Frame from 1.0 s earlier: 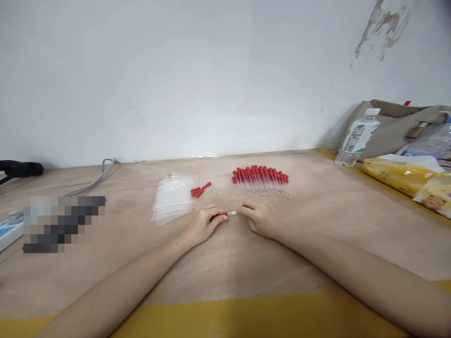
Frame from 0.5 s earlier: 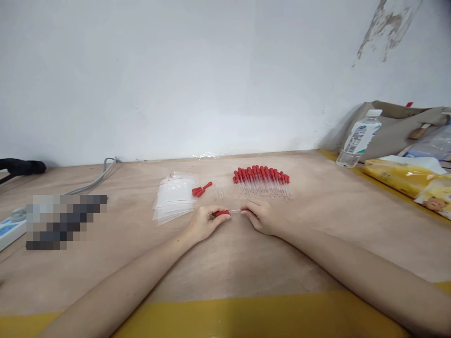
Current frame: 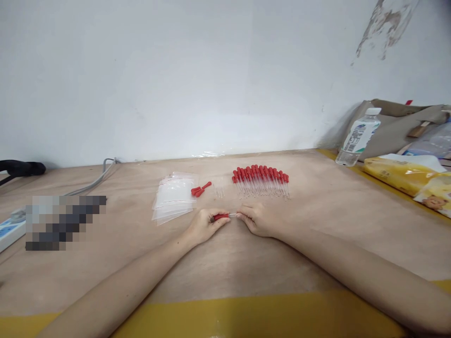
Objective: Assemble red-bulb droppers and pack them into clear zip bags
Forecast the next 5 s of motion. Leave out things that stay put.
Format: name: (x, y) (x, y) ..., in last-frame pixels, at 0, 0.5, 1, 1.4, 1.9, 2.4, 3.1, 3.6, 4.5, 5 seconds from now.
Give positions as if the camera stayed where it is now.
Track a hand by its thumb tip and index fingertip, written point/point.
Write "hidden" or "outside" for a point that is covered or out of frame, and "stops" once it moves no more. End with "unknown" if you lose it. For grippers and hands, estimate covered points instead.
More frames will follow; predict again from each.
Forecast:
red-bulb dropper: (230, 216) (236, 203) (268, 176) hidden hidden hidden hidden hidden hidden hidden
red rubber bulb: hidden hidden hidden hidden hidden (207, 195) (221, 208) (224, 213) (223, 214) (223, 217)
clear dropper tube: hidden hidden hidden hidden (223, 193) (238, 207) (237, 206) (235, 213) stops
left hand: (229, 220)/(230, 216) (222, 212)/(223, 200) (225, 215)/(229, 208) (226, 215)/(230, 209) (202, 195)/(203, 193) (204, 199)/(206, 196) (225, 209)/(225, 210) (227, 214)/(230, 215) (228, 216)/(231, 215) (229, 219)/(231, 218)
right hand: (238, 215)/(239, 219) (249, 208)/(248, 214) (261, 178)/(265, 185) (251, 178)/(256, 183) (226, 187)/(227, 189) (248, 214)/(246, 210) (245, 208)/(242, 208) (242, 212)/(237, 217) (246, 213)/(241, 215) (241, 216)/(239, 221)

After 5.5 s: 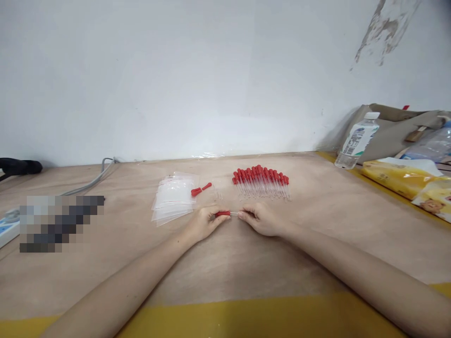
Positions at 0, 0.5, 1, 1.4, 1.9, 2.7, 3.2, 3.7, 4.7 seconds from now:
red rubber bulb: (223, 214) (229, 178) stops
clear dropper tube: (236, 214) (233, 188) hidden hidden hidden hidden hidden hidden hidden
red rubber bulb: hidden hidden hidden (196, 192) (199, 194) (221, 208) (225, 215) (220, 212) (224, 215)
clear dropper tube: hidden hidden hidden (220, 195) (237, 208) (234, 209) (235, 215) (235, 212) (233, 215)
left hand: (228, 216)/(230, 213) (220, 212)/(224, 209) (220, 212)/(225, 209) (195, 196)/(199, 193) (197, 196)/(199, 191) (225, 211)/(225, 210) (227, 217)/(230, 219) (228, 216)/(228, 215) (227, 217)/(229, 214)
right hand: (241, 215)/(245, 225) (234, 187)/(238, 193) (228, 186)/(232, 188) (222, 190)/(225, 191) (243, 215)/(243, 207) (243, 211)/(238, 211) (242, 213)/(236, 217) (243, 214)/(240, 213) (238, 215)/(237, 222)

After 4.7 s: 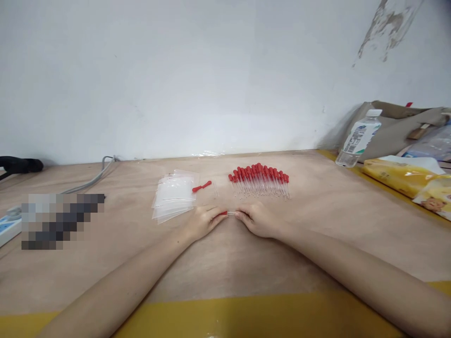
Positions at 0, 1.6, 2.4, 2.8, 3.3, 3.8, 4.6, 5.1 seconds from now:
red rubber bulb: (197, 190) (199, 195) (223, 207) (223, 208) (228, 218) (223, 218) (224, 215) (251, 183)
clear dropper tube: hidden hidden (236, 209) (235, 211) (238, 217) (237, 217) (236, 215) (256, 190)
left hand: (226, 215)/(229, 213) (201, 194)/(204, 195) (226, 209)/(228, 208) (225, 210)/(228, 211) (229, 219)/(232, 221) (230, 220)/(231, 221) (230, 218)/(229, 217) (221, 210)/(222, 202)

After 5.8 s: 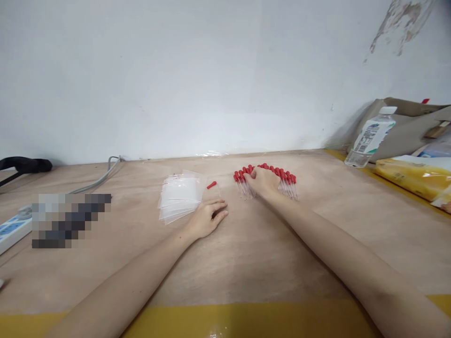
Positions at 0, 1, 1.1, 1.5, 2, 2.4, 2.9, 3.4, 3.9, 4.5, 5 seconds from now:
red rubber bulb: (211, 185) (211, 198) (210, 199) (211, 201) (229, 210) (229, 203) (231, 207) (230, 207) (227, 212) (227, 212) (218, 187)
clear dropper tube: hidden (239, 209) (239, 208) (242, 208) (245, 202) (242, 203) (242, 208) (243, 207) (243, 211) (240, 212) (227, 207)
left hand: (227, 211)/(229, 206) (207, 194)/(211, 191) (207, 193)/(209, 196) (218, 199)/(217, 201) (231, 213)/(233, 205) (231, 205)/(233, 205) (233, 209)/(236, 209) (234, 210)/(236, 209) (235, 215)/(236, 214) (235, 214)/(236, 212) (225, 186)/(215, 186)
right hand: (245, 175)/(250, 180) (248, 210)/(246, 206) (247, 210)/(244, 208) (251, 208)/(249, 210) (255, 205)/(250, 203) (252, 207)/(245, 205) (248, 210)/(242, 212) (250, 209)/(243, 208) (251, 210)/(247, 213) (244, 211)/(248, 220) (248, 214)/(244, 208)

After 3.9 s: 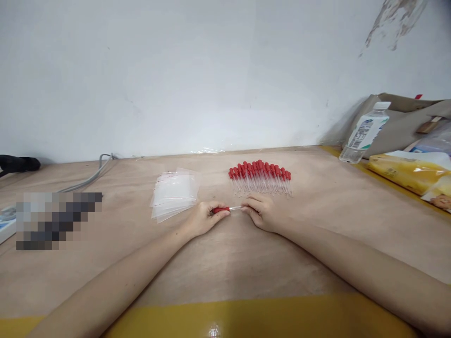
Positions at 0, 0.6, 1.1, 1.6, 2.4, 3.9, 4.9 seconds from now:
red rubber bulb: (221, 209) (220, 210) (212, 185) (221, 173) stops
clear dropper tube: (237, 208) (234, 210) (221, 205) (226, 186) stops
clear zip bag: (176, 192) (176, 192) (176, 192) (176, 192) (188, 192) (220, 208) (221, 223)
left hand: (229, 213)/(230, 212) (229, 212)/(229, 210) (219, 183)/(209, 183) (226, 172)/(222, 173) (219, 190)/(220, 186) (221, 227)/(226, 214) (219, 249)/(233, 226)
right hand: (244, 208)/(240, 210) (238, 208)/(242, 218) (242, 211)/(238, 206) (248, 208)/(245, 210) (250, 209)/(245, 211) (237, 229)/(229, 219) (254, 232)/(242, 223)

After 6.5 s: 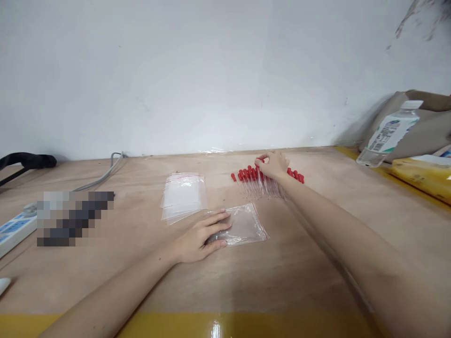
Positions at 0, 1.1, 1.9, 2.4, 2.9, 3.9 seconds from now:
clear zip bag: (237, 225) (242, 221) stops
red-bulb dropper: (262, 164) (264, 214) (250, 223) stops
red-bulb dropper: hidden hidden (266, 171) (271, 164) (283, 199) (255, 230)
left hand: (224, 244)/(234, 225) (230, 238)/(236, 212) (226, 228)/(237, 219) (224, 229)/(235, 223) (226, 230)/(235, 222) (227, 231)/(232, 216)
right hand: (257, 160)/(259, 161) (271, 215)/(272, 211) (263, 171)/(263, 173) (265, 161)/(269, 161) (290, 189)/(295, 190) (263, 221)/(259, 222)

